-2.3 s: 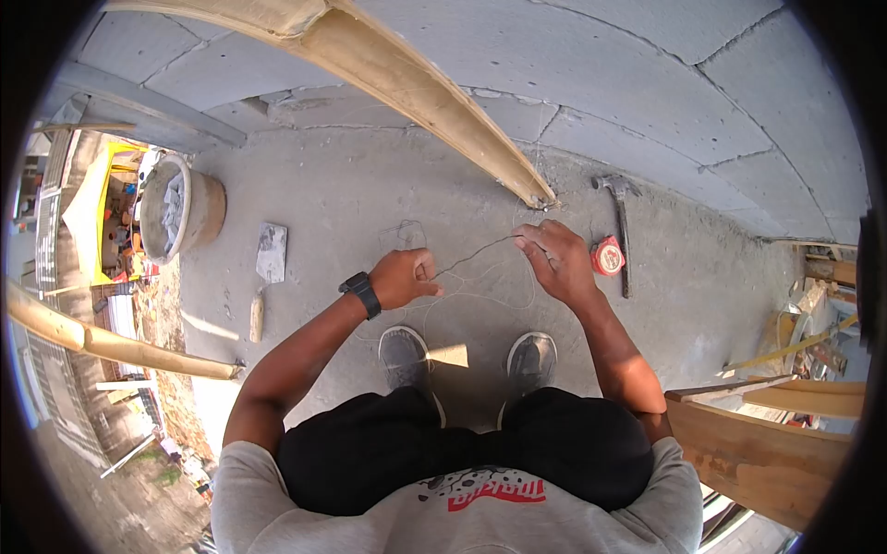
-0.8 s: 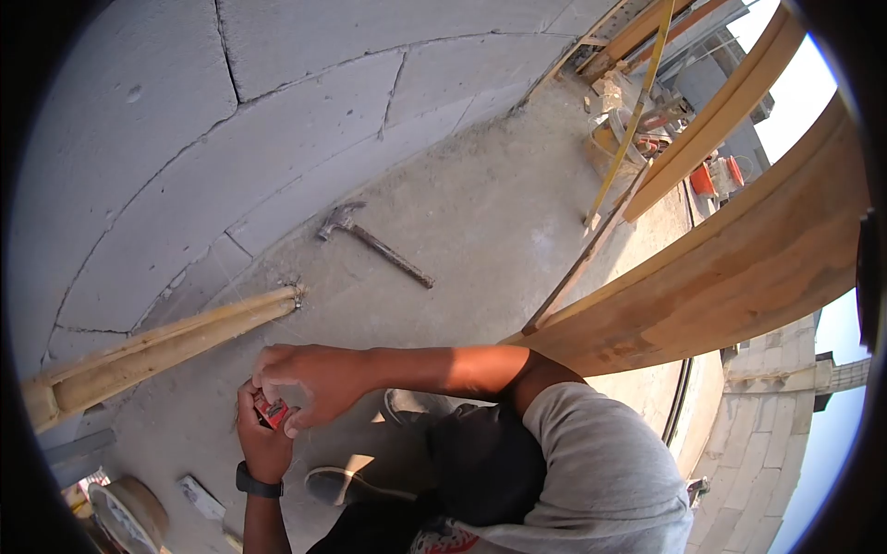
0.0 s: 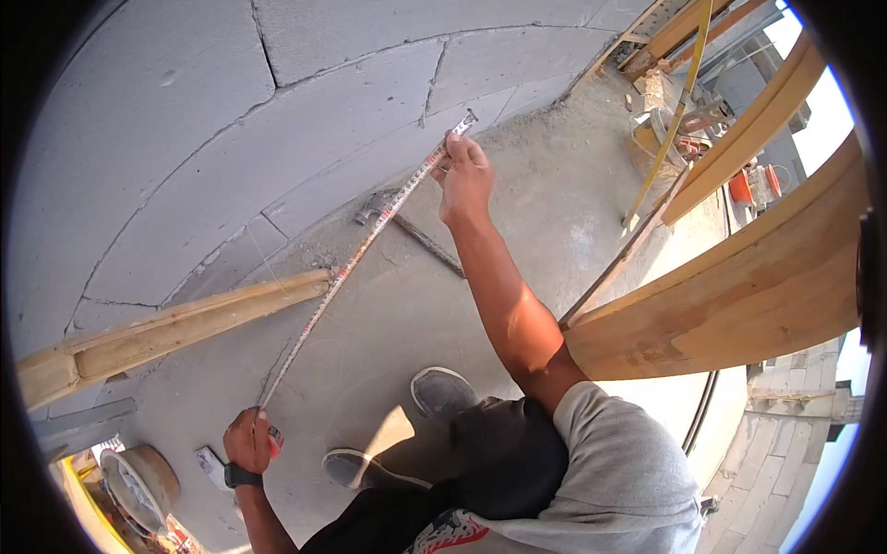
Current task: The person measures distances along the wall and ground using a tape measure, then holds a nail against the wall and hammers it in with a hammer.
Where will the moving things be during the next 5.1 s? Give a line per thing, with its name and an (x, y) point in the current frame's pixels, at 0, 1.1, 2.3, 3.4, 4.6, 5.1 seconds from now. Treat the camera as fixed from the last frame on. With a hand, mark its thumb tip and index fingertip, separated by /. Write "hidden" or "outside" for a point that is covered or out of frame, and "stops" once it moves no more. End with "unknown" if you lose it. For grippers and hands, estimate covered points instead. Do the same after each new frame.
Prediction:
red tape measure: (272, 442) (258, 420) (293, 379) (263, 369) (252, 403) (274, 391)
left hand: (265, 413)/(267, 418) (256, 380)/(262, 392) (301, 331)/(306, 350) (248, 331)/(241, 353) (255, 364)/(254, 380) (277, 347)/(275, 365)
right hand: (453, 137)/(445, 139) (490, 169)/(477, 174) (438, 210)/(419, 217) (486, 154)/(475, 156) (509, 160)/(495, 164) (499, 165)/(491, 166)

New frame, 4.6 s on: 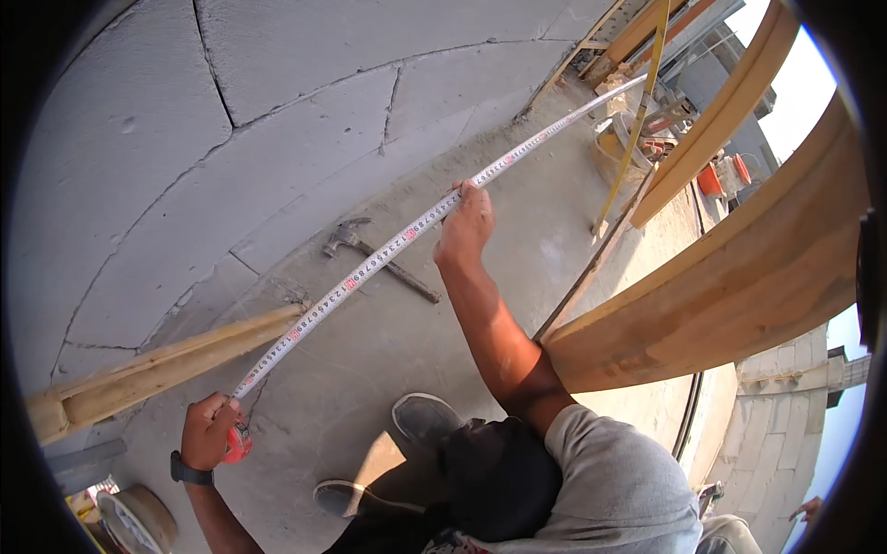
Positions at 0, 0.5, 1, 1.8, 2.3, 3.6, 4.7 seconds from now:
red tape measure: (236, 443) (255, 430) (269, 416) (292, 411) (269, 413) (266, 412) (242, 394)
left hand: (235, 404)/(236, 419) (254, 386)/(254, 404) (271, 374)/(268, 393) (298, 366)/(290, 382) (272, 370)/(261, 380) (267, 369)/(256, 379) (242, 350)/(234, 363)
right hand: (468, 183)/(455, 188) (459, 189)/(451, 190) (452, 192)/(445, 191) (468, 192)/(451, 189) (457, 194)/(439, 191) (396, 222)/(382, 228) (275, 374)/(277, 363)

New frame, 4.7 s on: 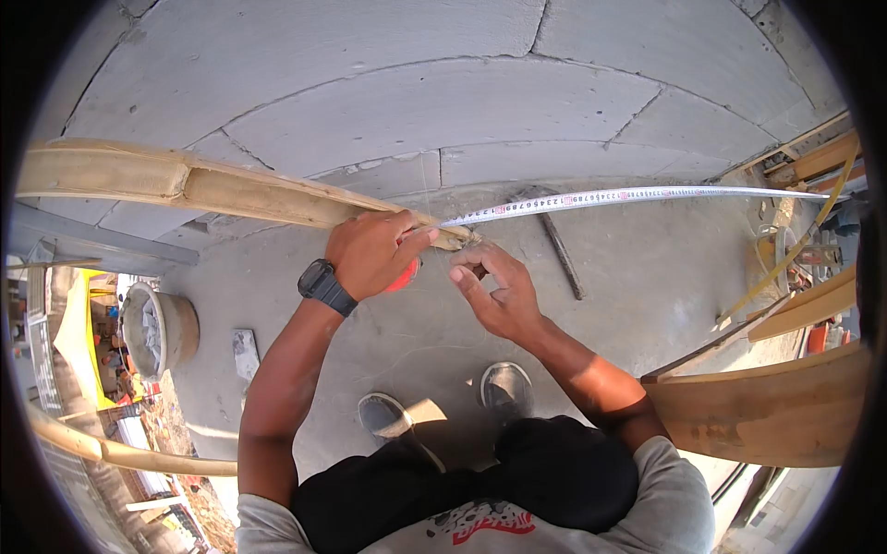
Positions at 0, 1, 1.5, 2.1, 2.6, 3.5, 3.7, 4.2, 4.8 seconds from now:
red tape measure: (401, 273) (435, 161) (387, 176) (376, 182) (321, 232) (328, 233) (317, 230) hidden hidden
left hand: (433, 234)/(407, 243) (340, 265)/(338, 268) (349, 174)/(364, 184) (365, 165)/(379, 173) (320, 208)/(324, 200) (346, 206)/(331, 204) (342, 196)/(330, 207) (323, 204)/(324, 188) (327, 192)/(325, 184)
right hand: (455, 272)/(459, 265) (451, 139)/(440, 166) (388, 162)/(395, 190) (428, 166)/(429, 191) (498, 166)/(492, 181) (519, 170)/(516, 184) (513, 167)/(510, 182) (478, 159)/(470, 170) (446, 150)/(446, 165)

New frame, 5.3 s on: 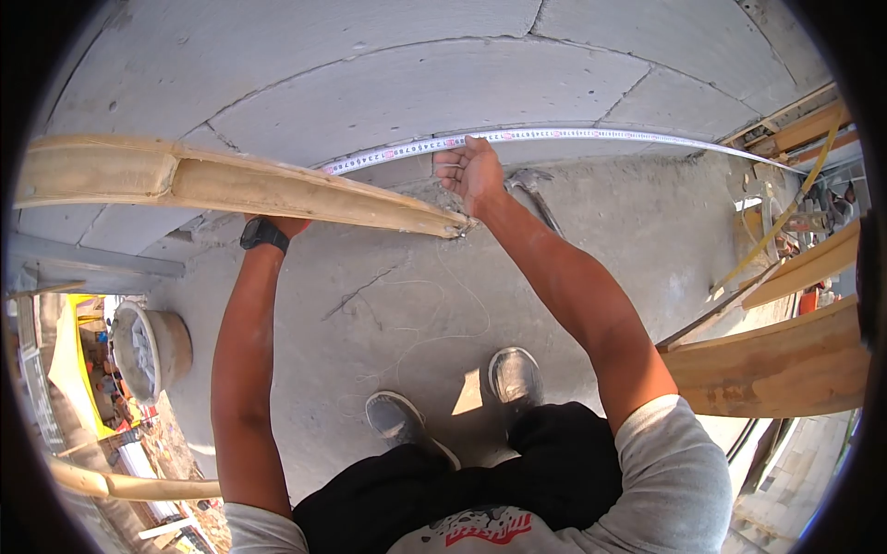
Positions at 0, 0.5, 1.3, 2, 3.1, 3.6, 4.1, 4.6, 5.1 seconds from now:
red tape measure: hidden hidden hidden hidden hidden hidden (347, 171) (387, 158) (467, 258)
left hand: (317, 183)/(311, 176) (322, 184)/(312, 179) (317, 188)/(309, 176) (318, 185)/(308, 179) (318, 183)/(309, 181) (317, 184)/(309, 181) (363, 183)/(360, 167) (368, 148)/(373, 141) (431, 282)/(437, 279)
right hand: (466, 139)/(446, 150) (474, 135)/(459, 148) (472, 136)/(460, 146) (472, 134)/(458, 144) (471, 136)/(458, 147) (471, 136)/(458, 148) (465, 140)/(453, 148) (418, 132)/(407, 134) (488, 225)/(479, 224)

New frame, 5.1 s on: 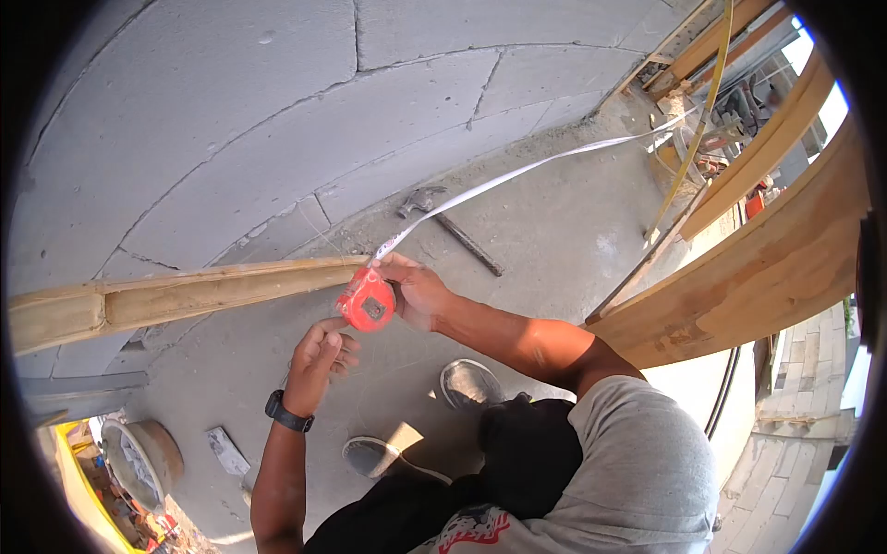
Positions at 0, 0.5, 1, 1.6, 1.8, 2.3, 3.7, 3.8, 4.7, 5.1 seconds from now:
red tape measure: (367, 301) (395, 352) (393, 361) (377, 368) (372, 365) (368, 356) (348, 382) (351, 381) (309, 421) (320, 425)
left hand: (339, 334)/(348, 327) (410, 334)/(403, 328) (405, 335)/(405, 336) (386, 340)/(391, 352) (382, 334)/(388, 349) (378, 320)/(371, 332) (367, 345)/(348, 359) (369, 346)/(351, 359) (327, 392)/(327, 410) (338, 396)/(336, 409)
right hand: (377, 263)/(369, 265) (404, 321)/(398, 325) (435, 303)/(428, 313) (462, 278)/(447, 286) (463, 273)/(448, 283) (418, 285)/(407, 301) (452, 260)/(440, 262) (442, 274)/(431, 277) (510, 231)/(516, 235) (348, 366)/(336, 346)

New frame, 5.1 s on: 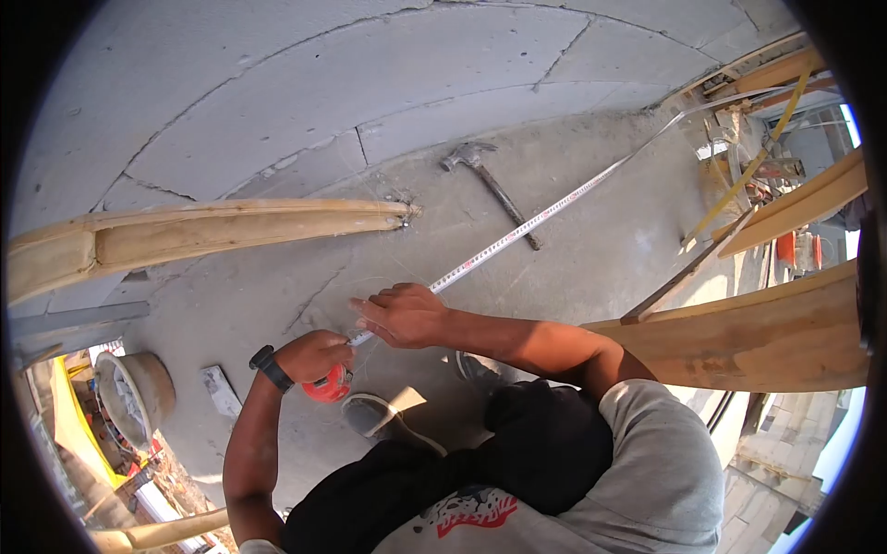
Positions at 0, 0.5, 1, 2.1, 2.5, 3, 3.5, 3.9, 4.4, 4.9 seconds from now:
red tape measure: (327, 382) (279, 382) (326, 382) (329, 384) (332, 386) (350, 382) (332, 392) (358, 389) (339, 407) (328, 420)
left hand: (350, 353)/(346, 365) (303, 355)/(302, 372) (360, 354)/(347, 365) (362, 358)/(346, 362) (364, 355)/(356, 367) (386, 354)/(367, 364) (364, 368)/(356, 377) (393, 358)/(379, 369) (361, 390)/(360, 390) (350, 414)/(355, 411)
right hand: (367, 323)/(357, 299) (406, 307)/(422, 293) (391, 330)/(391, 323) (420, 324)/(427, 315) (412, 328)/(418, 321) (413, 333)/(422, 325) (442, 320)/(452, 310) (399, 352)/(403, 338) (489, 160)/(506, 127) (590, 131)/(590, 142)

